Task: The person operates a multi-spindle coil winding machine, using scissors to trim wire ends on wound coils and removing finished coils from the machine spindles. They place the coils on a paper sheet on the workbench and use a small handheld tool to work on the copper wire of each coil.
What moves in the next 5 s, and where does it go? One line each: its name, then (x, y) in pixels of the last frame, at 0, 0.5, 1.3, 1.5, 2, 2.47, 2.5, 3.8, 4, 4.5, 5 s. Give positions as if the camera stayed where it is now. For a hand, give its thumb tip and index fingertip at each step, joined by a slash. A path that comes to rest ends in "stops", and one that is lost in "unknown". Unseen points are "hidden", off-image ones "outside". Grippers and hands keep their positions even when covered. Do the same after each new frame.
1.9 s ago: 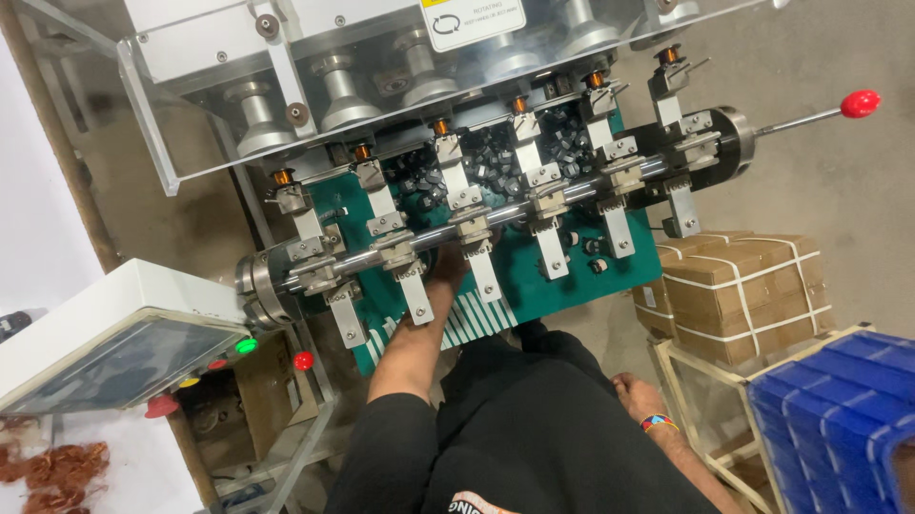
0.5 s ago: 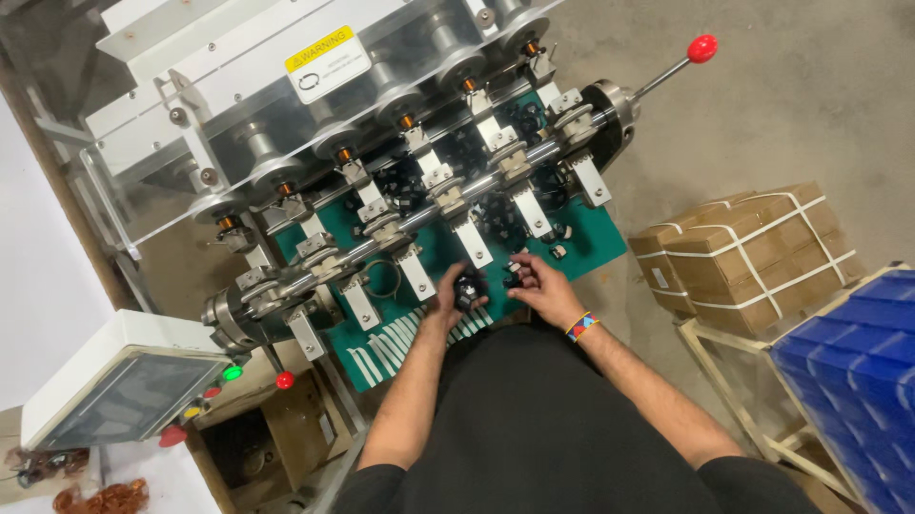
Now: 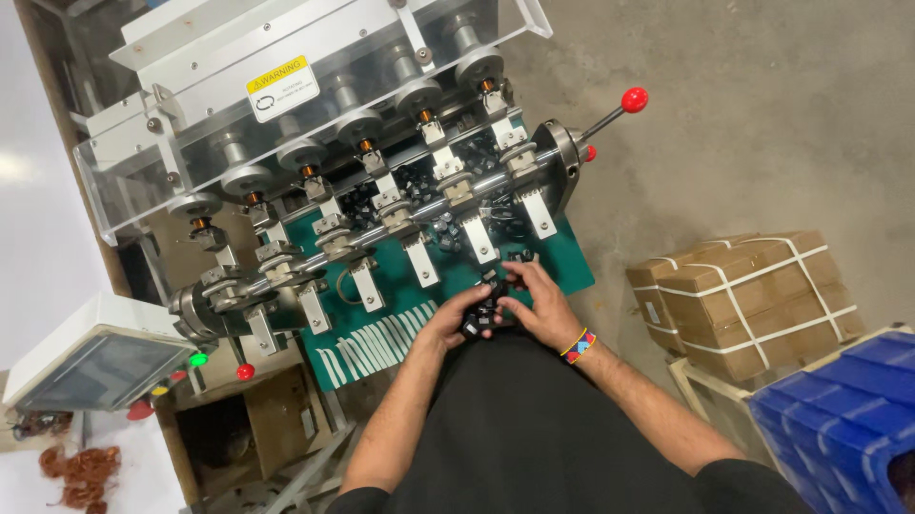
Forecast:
handful of empty black bobbins: (479, 314) (499, 328) (493, 324) (480, 332) (461, 335) (460, 332) (460, 333) (415, 352) (397, 369) (379, 371) (369, 372)
left hand: (489, 283)/(504, 289) (505, 301)/(510, 290) (494, 290)/(510, 301) (480, 301)/(488, 299) (459, 317)/(465, 307) (454, 307)/(460, 309) (453, 308)/(460, 310) (408, 325)/(415, 322) (399, 350)/(399, 337) (376, 341)/(384, 339) (369, 353)/(388, 334)
right hand: (501, 304)/(503, 271) (542, 256)/(534, 250) (509, 311)/(503, 292) (503, 293)/(500, 283) (487, 265)/(488, 263) (465, 328)/(458, 301) (464, 327)/(458, 302) (419, 330)/(417, 317) (408, 312)/(408, 304) (408, 296)/(408, 294) (381, 367)/(372, 351)

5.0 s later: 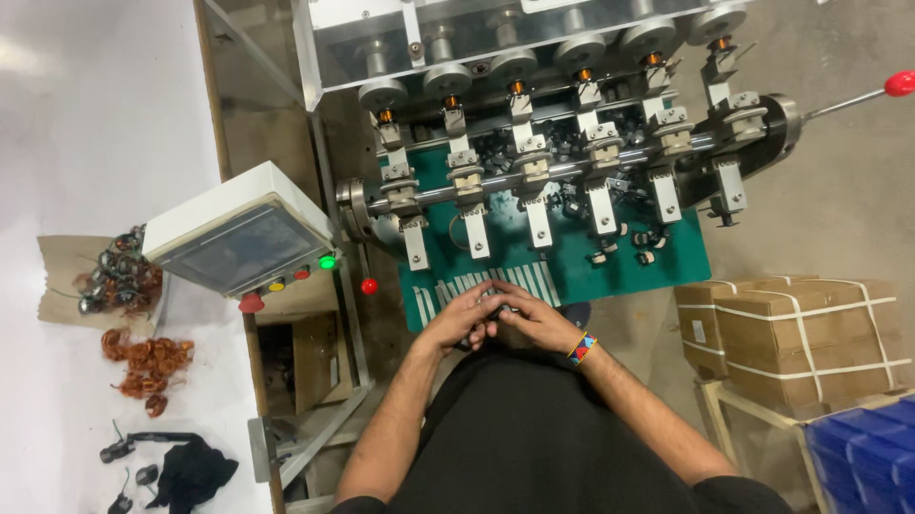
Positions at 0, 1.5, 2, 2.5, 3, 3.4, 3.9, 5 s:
bunch of white-taped black bobbins: (648, 246) (648, 246) (648, 246) (648, 246) (648, 246) (640, 232) (612, 235) (634, 234)
left hand: (496, 295)/(503, 284) (427, 327)/(434, 331) (459, 322)/(462, 328) (467, 362)/(460, 383) (502, 340)/(493, 352) (527, 338)/(515, 342) (497, 416)/(488, 429) (509, 403)/(497, 405)
right hand: (501, 313)/(487, 298) (429, 284)/(428, 282) (435, 292)/(436, 281) (598, 315)/(606, 307) (641, 270)/(663, 244) (600, 274)/(614, 220) (589, 273)/(587, 241) (613, 265)/(611, 237)

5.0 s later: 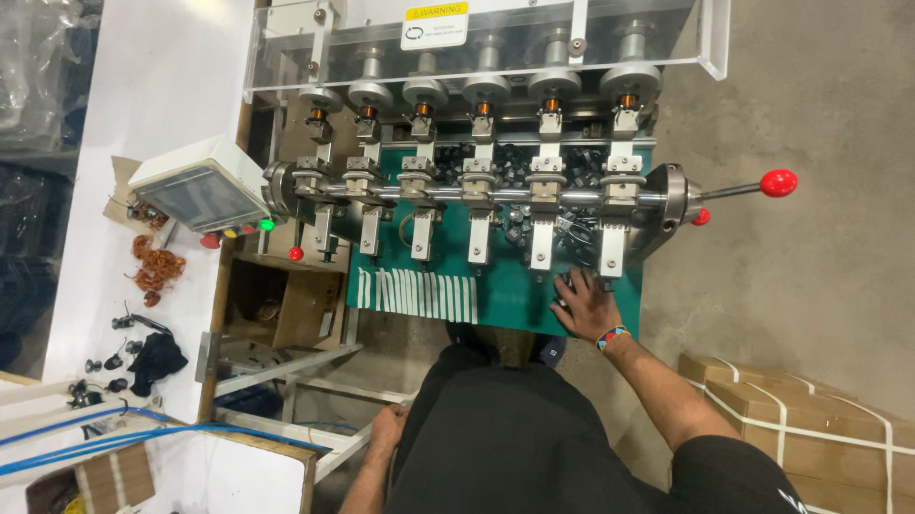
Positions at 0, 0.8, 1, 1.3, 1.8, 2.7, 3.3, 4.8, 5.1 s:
black cloth rag: (156, 358) (156, 358) (156, 358) (156, 358) (156, 358) (156, 358) (156, 358) (160, 348) (221, 304)
bunch of white-taped black bobbins: (576, 280) (561, 285) (559, 276) (545, 282) (517, 281) (531, 281) hidden hidden hidden
left hand: (418, 401)/(412, 399) (414, 401)/(409, 401) (406, 405)/(403, 405) (423, 390)/(418, 393) (415, 404)/(413, 407) (399, 434)/(398, 434) (376, 453)/(377, 462) (179, 342)/(163, 348) (234, 313)/(221, 307)
right hand: (549, 304)/(553, 276) (545, 285)/(548, 273) (533, 270)/(541, 259) (528, 282)/(530, 266) (493, 291)/(499, 271) (502, 280)/(508, 263) (356, 376)/(365, 362) (312, 318)/(313, 309) (237, 312)/(246, 319)

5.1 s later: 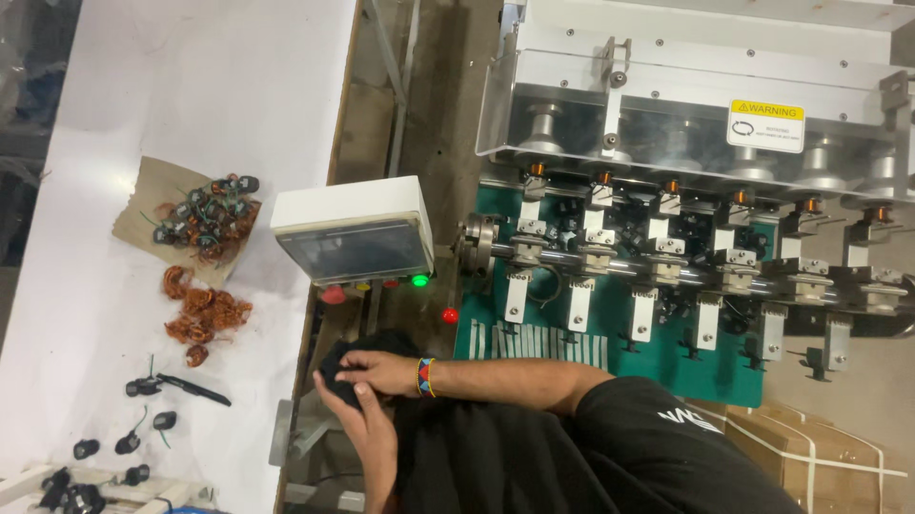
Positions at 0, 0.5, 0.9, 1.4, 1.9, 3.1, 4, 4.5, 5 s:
black cloth rag: (340, 371) (201, 414) (25, 488) stops
black utility knife: (193, 388) (193, 388) (193, 388) (166, 383) (264, 329) (133, 330) (160, 367) (115, 356) (131, 374)
copper-wound black bobbin: hidden hidden hidden hidden (199, 240) (167, 336) (213, 358) (159, 359) (184, 373)
left hand: (359, 383)/(325, 371) (243, 397)/(239, 396) (164, 372)/(160, 370) (140, 390)/(145, 387) (212, 238)/(187, 229) (190, 343)/(158, 321) (206, 364)/(213, 338) (178, 369)/(148, 345) (186, 389)/(186, 358)
right hand: (334, 374)/(336, 380) (292, 388)/(267, 372) (215, 317)/(212, 309) (208, 384)/(203, 370) (298, 339)/(291, 321) (200, 321)/(198, 311) (218, 356)/(219, 340) (190, 345)/(185, 333) (200, 364)/(212, 347)

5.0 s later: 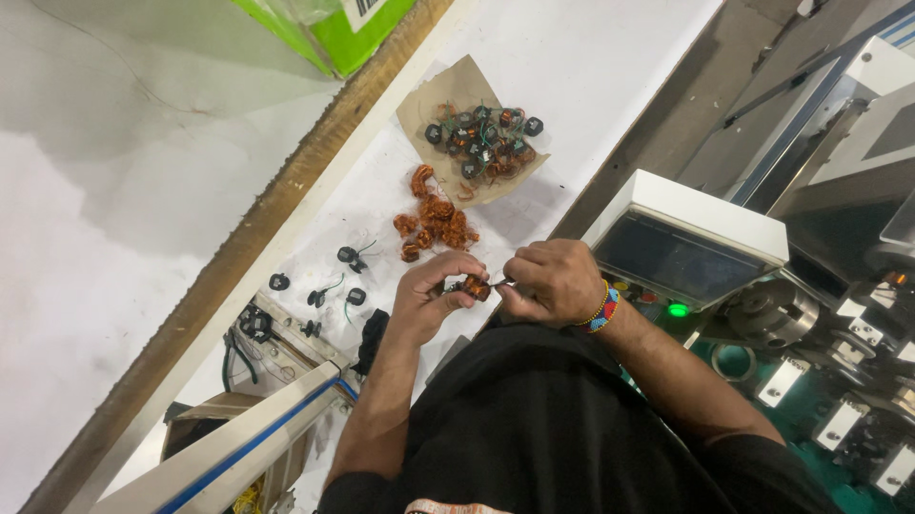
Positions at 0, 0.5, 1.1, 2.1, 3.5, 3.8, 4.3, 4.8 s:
black utility knife: (505, 283) (512, 271) (494, 285) (477, 266) (497, 287) (498, 279) (498, 297) (498, 293)
copper-wound black bobbin: (475, 287) (459, 265) (468, 279) (448, 264) (462, 286) (462, 282) (467, 297) (460, 290)
left hand: (475, 304)/(478, 274) (471, 286)/(459, 253) (482, 298)/(464, 265) (466, 277)/(443, 251) (471, 308)/(463, 272) (474, 305)/(462, 267) (461, 311)/(471, 281) (463, 314)/(457, 274)
right hand: (503, 290)/(520, 280) (511, 277)/(517, 263) (496, 290)/(502, 272) (478, 275)/(476, 292) (496, 296)/(502, 281) (495, 287)/(506, 275) (500, 305)/(510, 288) (501, 300)/(505, 288)

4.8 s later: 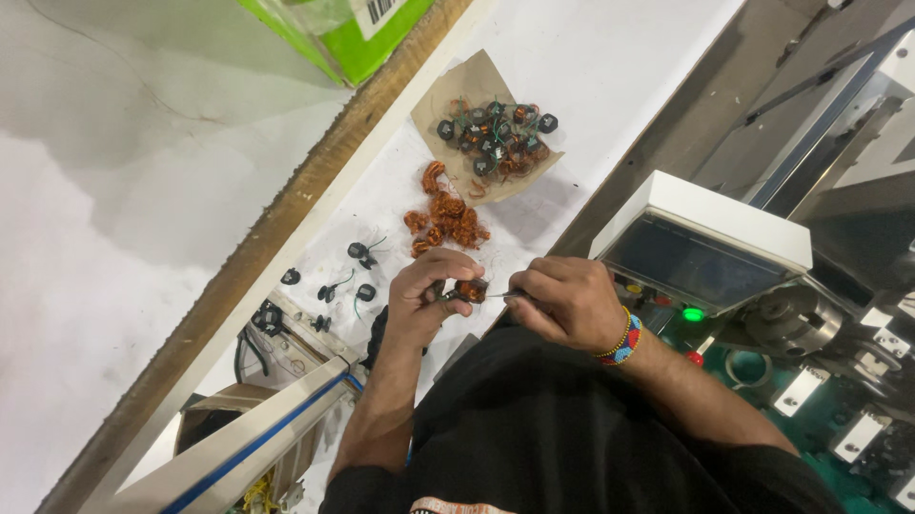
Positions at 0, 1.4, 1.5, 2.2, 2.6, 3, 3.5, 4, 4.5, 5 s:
black utility knife: (509, 294) (485, 276) (486, 270) (490, 265) (486, 262) (512, 270) (528, 260) (521, 273) (497, 234) (493, 227)
copper-wound black bobbin: (470, 290) (460, 274) (462, 271) (465, 263) (458, 264) (479, 268) (495, 270) (489, 273) (401, 206) (422, 227)
left hand: (473, 314)/(468, 274) (477, 294)/(451, 267) (478, 288)/(454, 260) (483, 272)/(468, 249) (478, 276)/(464, 252) (499, 286)/(485, 257) (507, 283)/(502, 257) (500, 288)/(491, 259) (407, 218)/(397, 195) (439, 233)/(423, 210)
right hand: (511, 302)/(516, 290) (487, 284)/(491, 283) (485, 281)/(488, 292) (489, 273)/(503, 276) (486, 268)/(483, 292) (495, 269)/(488, 274) (510, 271)/(497, 264) (504, 270)/(487, 267) (482, 237)/(486, 246) (473, 236)/(477, 216)

